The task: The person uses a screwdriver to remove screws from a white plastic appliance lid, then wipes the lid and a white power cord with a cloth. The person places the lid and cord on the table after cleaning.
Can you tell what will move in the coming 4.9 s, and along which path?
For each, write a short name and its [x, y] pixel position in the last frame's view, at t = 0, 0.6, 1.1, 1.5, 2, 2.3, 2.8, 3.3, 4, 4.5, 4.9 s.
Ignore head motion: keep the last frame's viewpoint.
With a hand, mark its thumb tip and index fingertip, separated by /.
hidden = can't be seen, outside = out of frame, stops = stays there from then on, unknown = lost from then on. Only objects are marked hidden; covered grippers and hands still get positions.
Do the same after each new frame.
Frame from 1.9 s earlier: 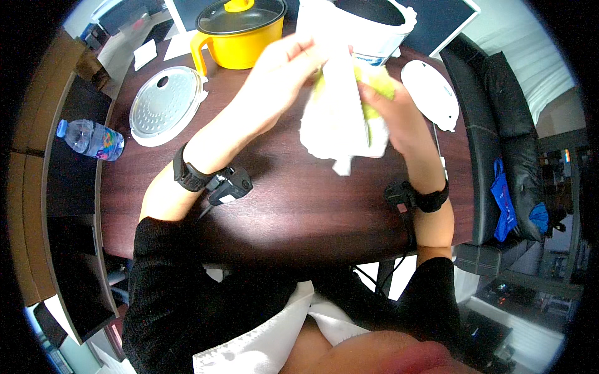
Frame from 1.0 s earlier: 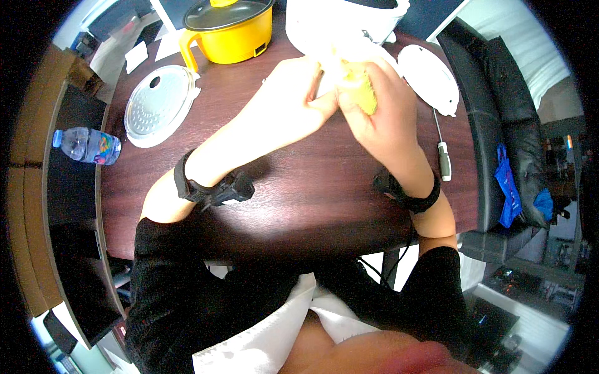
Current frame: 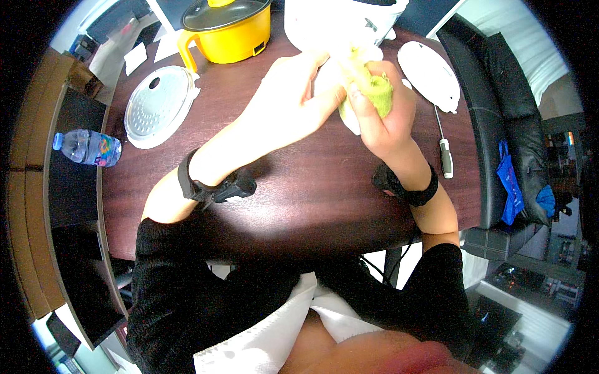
yellow-green and white cloth: [365, 86] [375, 69] [358, 78] [355, 75] [380, 69] [350, 79] [356, 62] [355, 91] [358, 84] [340, 112] [362, 84]
curved white plastic handle: [328, 73] [334, 71] [325, 75] [323, 73] [321, 79] [310, 90] [304, 85] [309, 85] [296, 69] [309, 88] [291, 77]
left hand: [346, 85]/[342, 63] [341, 92]/[338, 70] [341, 92]/[345, 71] [336, 90]/[340, 72] [339, 51]/[348, 67] [319, 50]/[330, 78] [313, 48]/[325, 72] [328, 42]/[330, 77] [307, 30]/[313, 58] [327, 54]/[328, 66] [312, 50]/[309, 64]
right hand: [345, 91]/[356, 70] [354, 67]/[358, 42] [339, 81]/[345, 61] [337, 80]/[342, 63] [395, 43]/[397, 27] [330, 88]/[343, 64] [337, 74]/[351, 49] [380, 59]/[356, 46] [383, 61]/[372, 54] [336, 76]/[334, 81] [370, 56]/[370, 51]

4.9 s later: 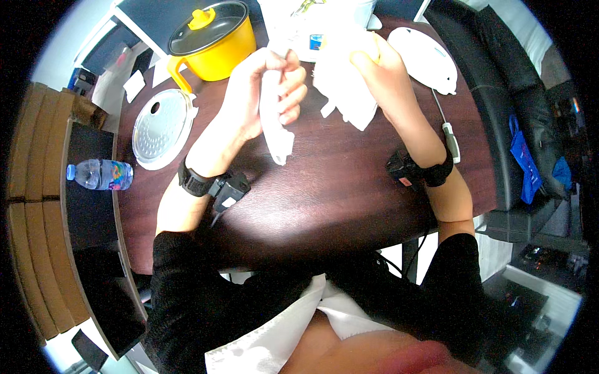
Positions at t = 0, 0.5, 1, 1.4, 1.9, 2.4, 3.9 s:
yellow-green and white cloth: [348, 79] [346, 99] [341, 95] [333, 99] [343, 95] [351, 92] [366, 68]
curved white plastic handle: [271, 86] [297, 99] [307, 94] [303, 94] [310, 90] [326, 76] [341, 58]
left hand: [286, 56]/[287, 70] [311, 85]/[318, 100] [323, 93]/[326, 110] [324, 101]/[316, 106] [326, 105]/[322, 112] [335, 83]/[333, 116] [334, 82]/[339, 106]
right hand: [350, 50]/[351, 45] [326, 66]/[324, 60] [335, 59]/[328, 57] [319, 86]/[309, 72] [325, 88]/[310, 69] [344, 56]/[333, 46] [361, 46]/[352, 40]

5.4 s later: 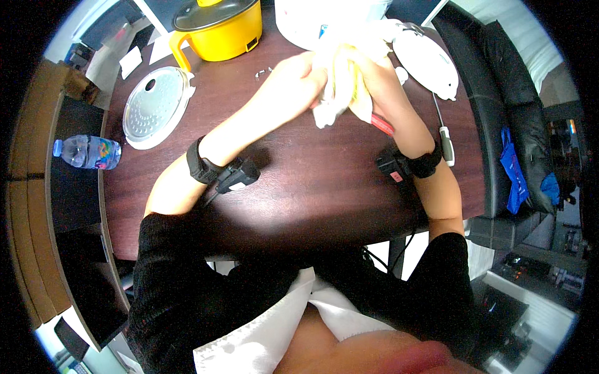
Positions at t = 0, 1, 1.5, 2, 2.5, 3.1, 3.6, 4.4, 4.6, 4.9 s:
yellow-green and white cloth: [348, 79] [337, 64] [370, 42] [377, 50] [354, 76] [358, 83] [338, 95] [336, 121] [332, 121] [350, 123]
curved white plastic handle: [335, 64] [349, 43] [332, 29] [296, 12] [297, 6] [302, 10] [325, 16] [331, 51] [334, 44] [335, 48]
left hand: [329, 65]/[326, 78] [320, 41]/[328, 80] [325, 38]/[327, 56] [321, 36]/[317, 38] [325, 49]/[315, 28] [322, 49]/[312, 24] [321, 69]/[330, 41] [318, 92]/[341, 72] [318, 85]/[339, 73] [318, 103]/[339, 92]
right hand: [346, 51]/[340, 41] [332, 66]/[336, 35] [368, 47]/[357, 21] [422, 36]/[403, 20] [426, 42]/[378, 33] [373, 65]/[360, 53] [378, 83]/[367, 31] [369, 102]/[386, 92] [370, 104]/[381, 92] [366, 95]/[373, 78]

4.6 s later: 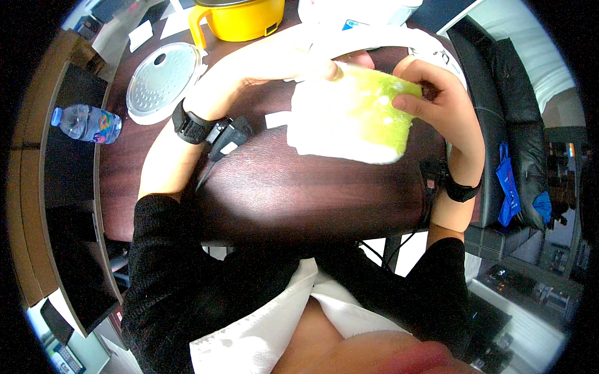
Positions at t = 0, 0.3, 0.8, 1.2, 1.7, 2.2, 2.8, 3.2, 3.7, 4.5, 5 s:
yellow-green and white cloth: [352, 112] [368, 116] [385, 118] [400, 133] [390, 135] [389, 130] [390, 138] [393, 129] [377, 113] [334, 64] [323, 60]
curved white plastic handle: [374, 37] [369, 42] [331, 49] [288, 76] [276, 87] hidden hidden hidden [259, 129] [266, 96] [314, 118]
left hand: [345, 75]/[363, 67] [339, 92]/[358, 85] [327, 67]/[328, 73] [281, 93]/[280, 102] [277, 110]/[258, 85] [370, 103]/[358, 85] [362, 99]/[372, 97] [371, 115]/[370, 115] [363, 80]/[363, 71] [266, 111]/[258, 99] [311, 127]/[293, 117]
right hand: [391, 100]/[402, 90] [389, 91]/[398, 76] [421, 110]/[432, 105] [449, 145]/[462, 128] [432, 145]/[437, 122] [418, 127]/[424, 112] [430, 117]/[440, 116] [423, 90]/[430, 86] [417, 103]/[423, 85] [354, 66]/[349, 48] [337, 63]/[332, 54]

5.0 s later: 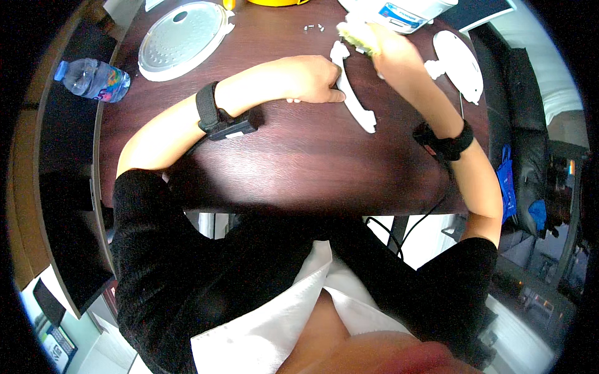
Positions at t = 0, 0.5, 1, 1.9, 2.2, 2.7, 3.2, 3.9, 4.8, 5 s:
yellow-green and white cloth: [358, 36] [383, 51] [429, 59] [438, 43] [438, 44] [443, 39] [457, 56] [438, 45] [447, 51] [416, 47]
curved white plastic handle: [346, 89] [340, 81] [337, 25] [458, 45] [441, 33] [441, 35] [435, 21] [438, 58] [438, 50] [424, 51]
left hand: [340, 97]/[320, 86] [349, 74]/[320, 79] [344, 17]/[341, 29] [437, 22]/[438, 49] [422, 8]/[427, 39] [418, 8]/[421, 38] outside/[417, 29] [435, 55]/[432, 63] [427, 76]/[426, 64] [424, 80]/[424, 69]
right hand: [373, 41]/[368, 31] [399, 55]/[388, 36] [450, 57]/[439, 41] [443, 35]/[447, 25] [434, 42]/[439, 25] [432, 40]/[436, 22] [474, 62]/[466, 37] [438, 51]/[428, 31] [442, 53]/[433, 30] [424, 56]/[423, 28]

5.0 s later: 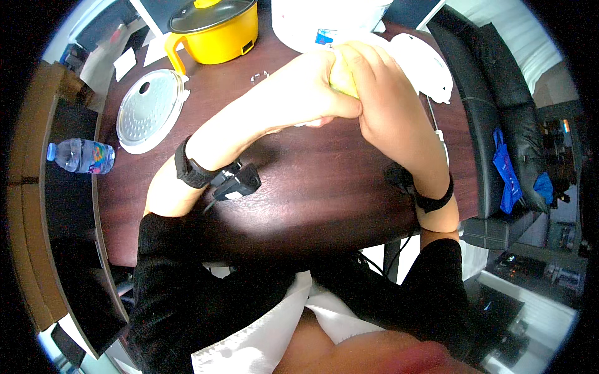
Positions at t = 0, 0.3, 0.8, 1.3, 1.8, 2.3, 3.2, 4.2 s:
yellow-green and white cloth: [344, 75] [347, 77] [382, 66] [398, 71] [390, 77] [392, 80] [384, 87] [426, 62]
curved white plastic handle: [339, 82] [339, 84] [349, 80] [359, 68] [355, 71] [359, 69] [363, 74] [371, 14]
left hand: [358, 111]/[359, 95] [355, 108]/[351, 101] [359, 58]/[355, 84] [353, 32]/[365, 82] [337, 14]/[342, 84] [339, 15]/[337, 85] [354, 33]/[353, 77] [331, 8]/[352, 47]
right hand: [357, 80]/[346, 51] [360, 77]/[348, 56] [368, 66]/[359, 38] [395, 46]/[390, 42] [378, 49]/[369, 42] [375, 45]/[366, 41] [369, 51]/[371, 42] [456, 32]/[438, 24]

